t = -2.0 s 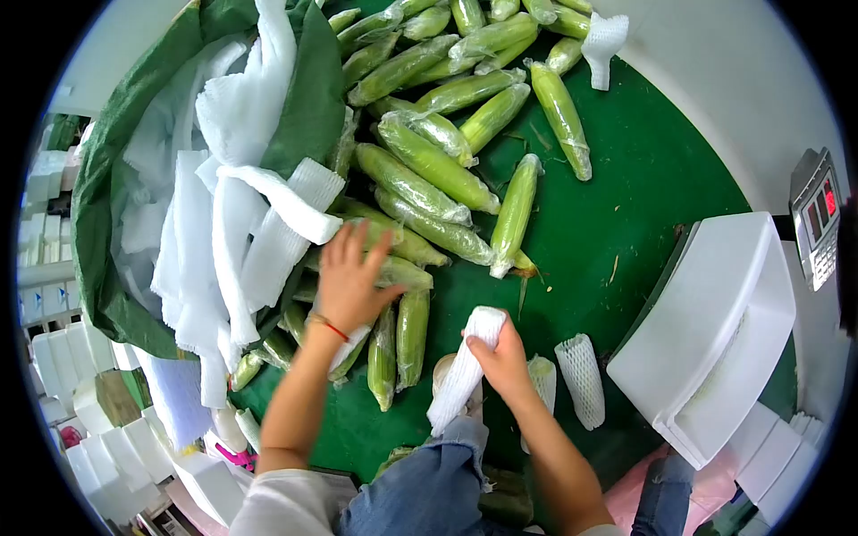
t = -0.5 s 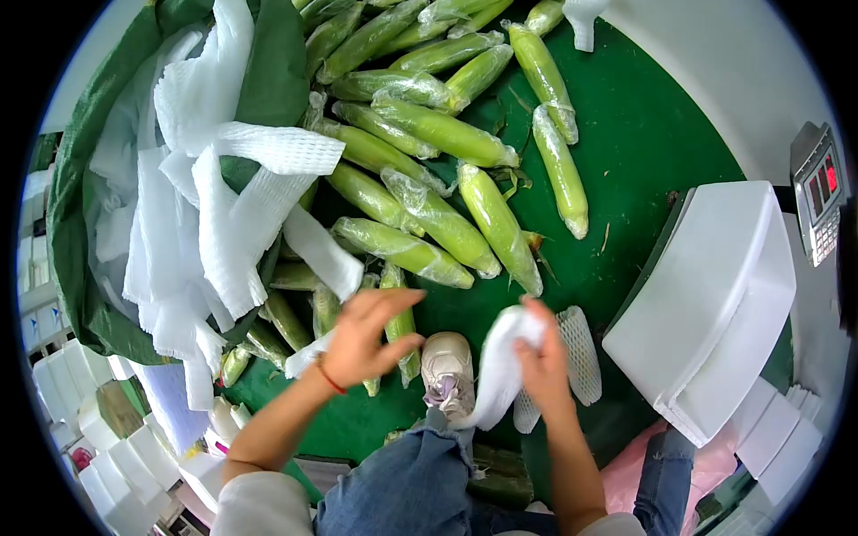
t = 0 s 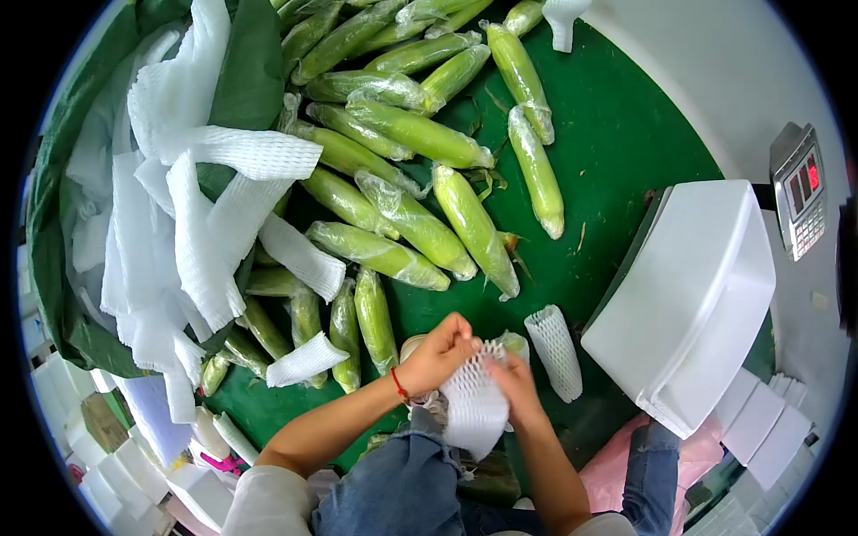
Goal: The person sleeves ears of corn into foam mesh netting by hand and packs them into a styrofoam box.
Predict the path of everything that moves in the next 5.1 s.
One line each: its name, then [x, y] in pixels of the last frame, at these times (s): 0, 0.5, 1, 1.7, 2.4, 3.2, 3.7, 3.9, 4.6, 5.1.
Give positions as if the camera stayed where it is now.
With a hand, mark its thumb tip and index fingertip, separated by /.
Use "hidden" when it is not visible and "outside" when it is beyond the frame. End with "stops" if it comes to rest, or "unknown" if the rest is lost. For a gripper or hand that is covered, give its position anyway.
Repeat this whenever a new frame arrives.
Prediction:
white styrofoam box: [684, 301] [684, 301] [684, 301] [684, 301] [684, 301] [696, 298] [667, 329] [668, 332] [677, 321] [689, 307]
white foam mesh sleeve: [476, 399] [487, 209] [519, 360] [503, 302] [763, 410] [740, 232] [757, 290] [764, 324] [706, 254] hidden
white foam mesh sleeve: [241, 214] [241, 214] [241, 214] [241, 214] [241, 214] [241, 214] [241, 214] [241, 214] [241, 214] [330, 259]
plastic-wrapped ear of corn: [475, 230] [477, 239] [517, 358] [516, 306] [771, 415] [741, 232] [762, 291] [767, 326] [710, 258] hidden
left hand: [478, 359]/[478, 352] [451, 190]/[442, 164] [486, 323]/[491, 325] [470, 284]/[477, 276] [634, 436]/[672, 402] [654, 406]/[687, 405] [609, 444]/[639, 445] [613, 451]/[637, 451] [628, 437]/[651, 426] [397, 219]/[402, 173]
right hand: [487, 360]/[480, 348] [471, 208]/[485, 197] [518, 330]/[519, 325] [520, 294]/[512, 282] [740, 415]/[760, 369] [722, 243]/[754, 236] [736, 308]/[759, 272] [742, 317]/[780, 310] [711, 263]/[719, 244] [714, 272]/[739, 240]

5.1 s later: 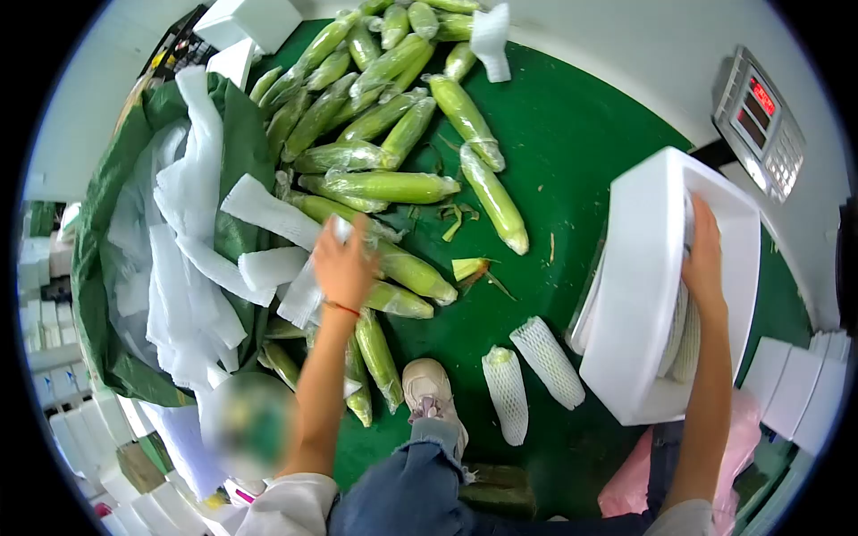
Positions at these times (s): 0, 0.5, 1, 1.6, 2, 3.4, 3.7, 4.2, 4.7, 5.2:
white styrofoam box: [673, 284] [673, 284] [673, 284] [673, 284] [673, 284] [669, 301] [663, 305] stops
white foam mesh sleeve: [306, 288] [430, 391] [476, 255] [424, 288] [435, 392] [705, 272] [708, 280] [698, 303] stops
white foam mesh sleeve: [268, 212] [268, 212] [268, 212] [268, 212] [268, 212] [268, 212] [268, 212] [268, 212] [280, 191] [426, 353]
plastic-wrapped ear of corn: [465, 121] [465, 121] [465, 121] [454, 210] [441, 388] [705, 272] [709, 280] [698, 303] stops
plastic-wrapped ear of corn: [341, 158] [341, 158] [341, 158] [341, 158] [341, 158] [341, 158] [341, 158] [384, 192] [426, 215] [426, 215]
plastic-wrapped ear of corn: [391, 186] [391, 186] [391, 186] [391, 186] [391, 186] [391, 186] [391, 186] [391, 186] [406, 244] [408, 244]
left hand: [372, 259]/[365, 223] [446, 332]/[435, 320] [444, 234]/[444, 224] [404, 228]/[424, 205] [412, 360]/[424, 348] [625, 409]/[645, 388] [565, 301]/[592, 279] [350, 202]/[358, 174] [288, 222]/[294, 203] [420, 348]/[401, 294]
right hand: [683, 244]/[698, 202] [450, 339]/[447, 318] [481, 247]/[479, 234] [452, 230]/[448, 215] [448, 358]/[446, 356] [707, 305]/[718, 252] [717, 310]/[732, 268] [415, 306]/[415, 269] [445, 259]/[448, 228] [427, 352]/[435, 314]

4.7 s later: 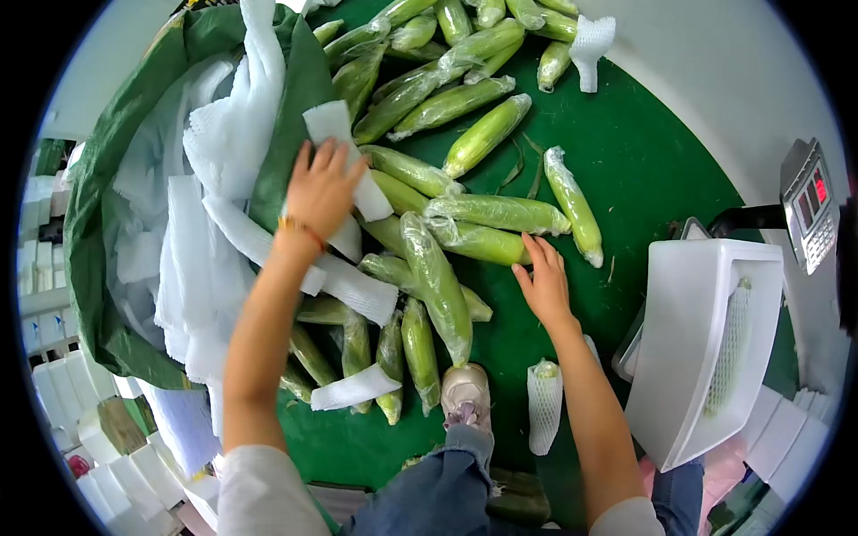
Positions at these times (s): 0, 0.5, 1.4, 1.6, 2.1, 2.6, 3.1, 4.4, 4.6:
white foam mesh sleeve: [346, 158] [519, 375] [549, 447] [545, 370] [511, 405] [529, 394] [730, 361] [729, 350] [729, 350]
white foam mesh sleeve: [345, 239] [345, 239] [345, 239] [345, 239] [345, 239] [345, 239] [365, 265] [573, 323] [539, 251]
plastic-wrapped ear of corn: [437, 284] [437, 284] [437, 284] [437, 284] [515, 385] [513, 399] [733, 361] [729, 350] [729, 350]
left hand: [353, 197]/[365, 176] [515, 370]/[503, 310] [532, 429]/[535, 421] [514, 360]/[514, 345] [493, 375]/[503, 362] [537, 340]/[546, 312] [363, 301]/[365, 267] [524, 316]/[523, 314] [509, 255]/[503, 254]
right hand: [519, 267]/[529, 236] [509, 370]/[524, 331] [556, 386]/[551, 386] [553, 364]/[560, 338] [550, 368]/[544, 367] [569, 364]/[567, 331] [723, 387]/[754, 349] [569, 310]/[568, 283] [551, 234]/[548, 200]

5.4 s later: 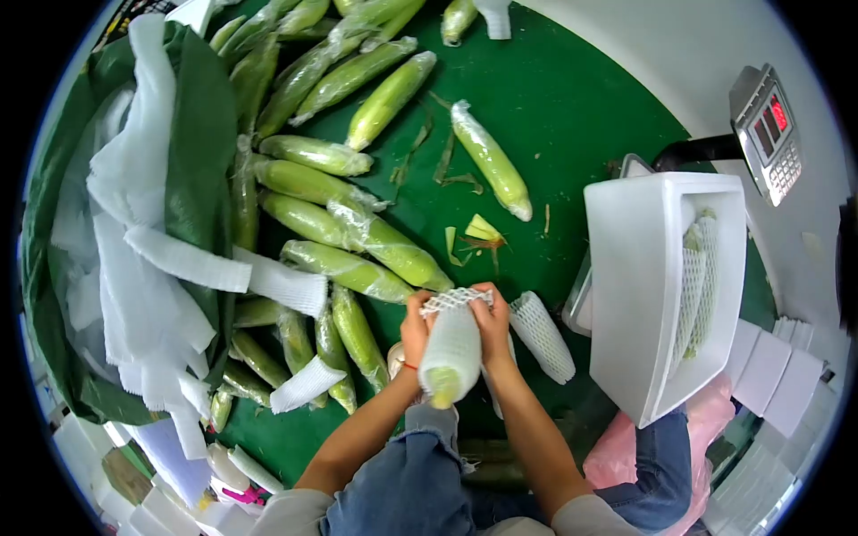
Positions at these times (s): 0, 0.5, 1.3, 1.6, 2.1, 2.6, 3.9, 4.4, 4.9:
white foam mesh sleeve: [692, 295] [692, 295] [692, 332] [689, 311] [700, 295] [699, 305] [708, 322] stops
white foam mesh sleeve: [452, 342] [608, 432] [687, 419] [757, 379] [670, 334] stops
plastic-wrapped ear of corn: [692, 295] [692, 295] [689, 328] [687, 308] [698, 290] [698, 302] [708, 322] stops
plastic-wrapped ear of corn: [449, 359] [602, 431] [678, 422] [754, 377] [668, 333] stops
left hand: [435, 311]/[425, 291] [611, 383]/[652, 336] [684, 334]/[716, 334] [690, 319]/[716, 306] [687, 366]/[696, 346] [652, 377]/[670, 358] [354, 496]/[359, 479] [390, 450]/[395, 425] [519, 465]/[521, 431]
right hand: [471, 304]/[468, 296] [643, 454]/[587, 429] [706, 441]/[703, 404] [731, 410]/[755, 375] [718, 324]/[732, 293] [704, 334]/[716, 307] [529, 521]/[532, 516] outside outside

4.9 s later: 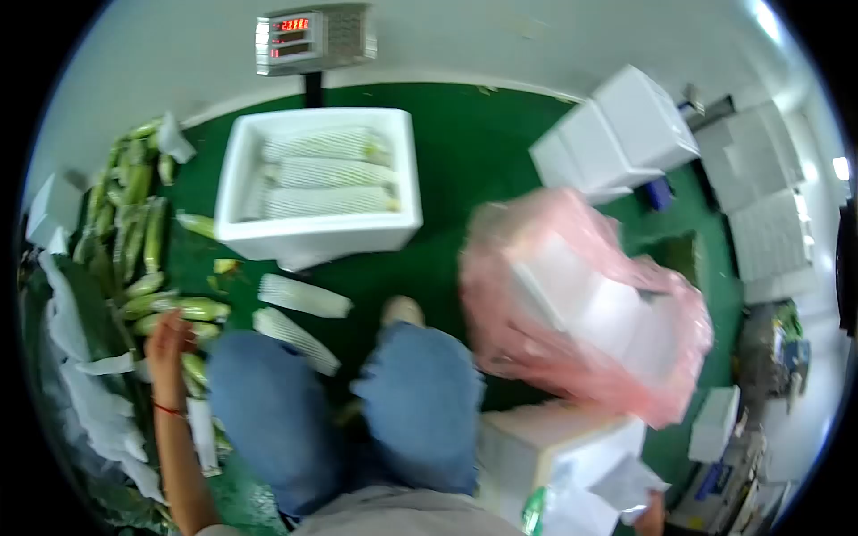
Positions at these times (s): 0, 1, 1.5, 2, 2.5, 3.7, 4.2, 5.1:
white styrofoam box: [319, 184] [319, 184] [317, 177] [319, 186] [561, 68] [680, 95] [674, 99] [749, 111]
white styrofoam box: [556, 284] [556, 284] [556, 284] [556, 284] [556, 284] [556, 284] [556, 284] [615, 267]
white ice pack: [627, 485] [264, 159] [262, 156] [266, 166] [266, 166] hidden hidden hidden
left hand: [174, 320]/[180, 310] [196, 283]/[187, 262] [230, 218]/[213, 181] [244, 192]/[242, 167] [494, 41]/[486, 43] [613, 81]/[596, 75] [304, 111]/[294, 115] [156, 247]/[162, 221]
right hand: [646, 481]/[643, 468] [249, 198]/[238, 153] [259, 178]/[256, 143] [428, 210]/[408, 207] [720, 152]/[714, 141] [705, 103]/[721, 99] [699, 108]/[721, 100] [679, 249]/[676, 229]

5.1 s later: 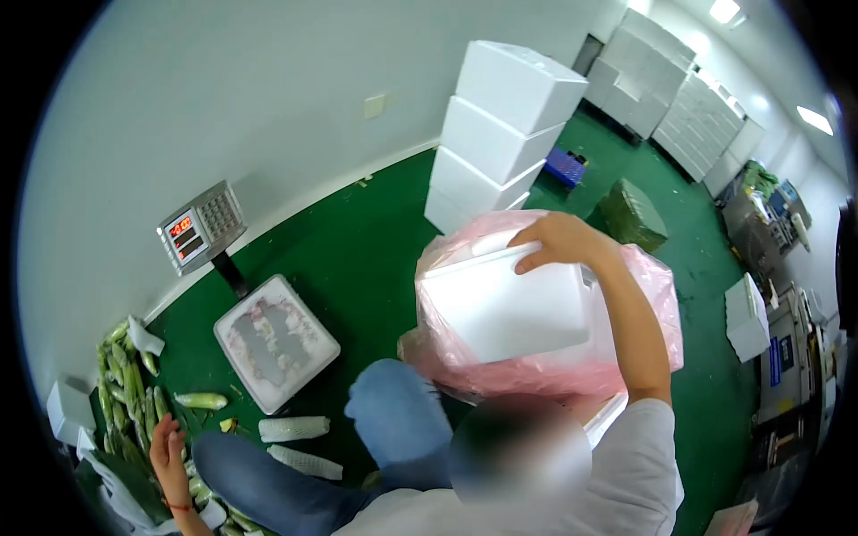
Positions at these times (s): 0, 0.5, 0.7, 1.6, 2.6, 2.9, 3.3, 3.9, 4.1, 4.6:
white styrofoam box: [507, 297] [475, 99] [259, 252] [294, 326] stops
white foam mesh sleeve: [207, 515] [207, 515] [207, 515] [207, 515] [197, 492] [248, 486] [261, 486] [249, 486] [247, 466] [241, 490]
plastic-wrapped ear of corn: [221, 491] [221, 491] [221, 491] [221, 491] [221, 491] [221, 491] [221, 491] [250, 485] [253, 461] [243, 490]
left hand: [170, 433]/[166, 416] [169, 424]/[165, 396] [192, 418]/[183, 376] outside [184, 491]/[176, 486] [233, 479]/[228, 480] [241, 493]/[235, 486] [234, 488]/[237, 483] [238, 474]/[242, 470] [168, 508]/[163, 504]
right hand: [526, 268]/[521, 246] [431, 282]/[395, 244] [236, 368]/[238, 359] [346, 511]/[347, 507] [209, 459]/[211, 462] [242, 477]/[244, 476] [254, 480]/[250, 473] [234, 468]/[235, 469] [240, 461]/[241, 463] [250, 492]/[235, 474]

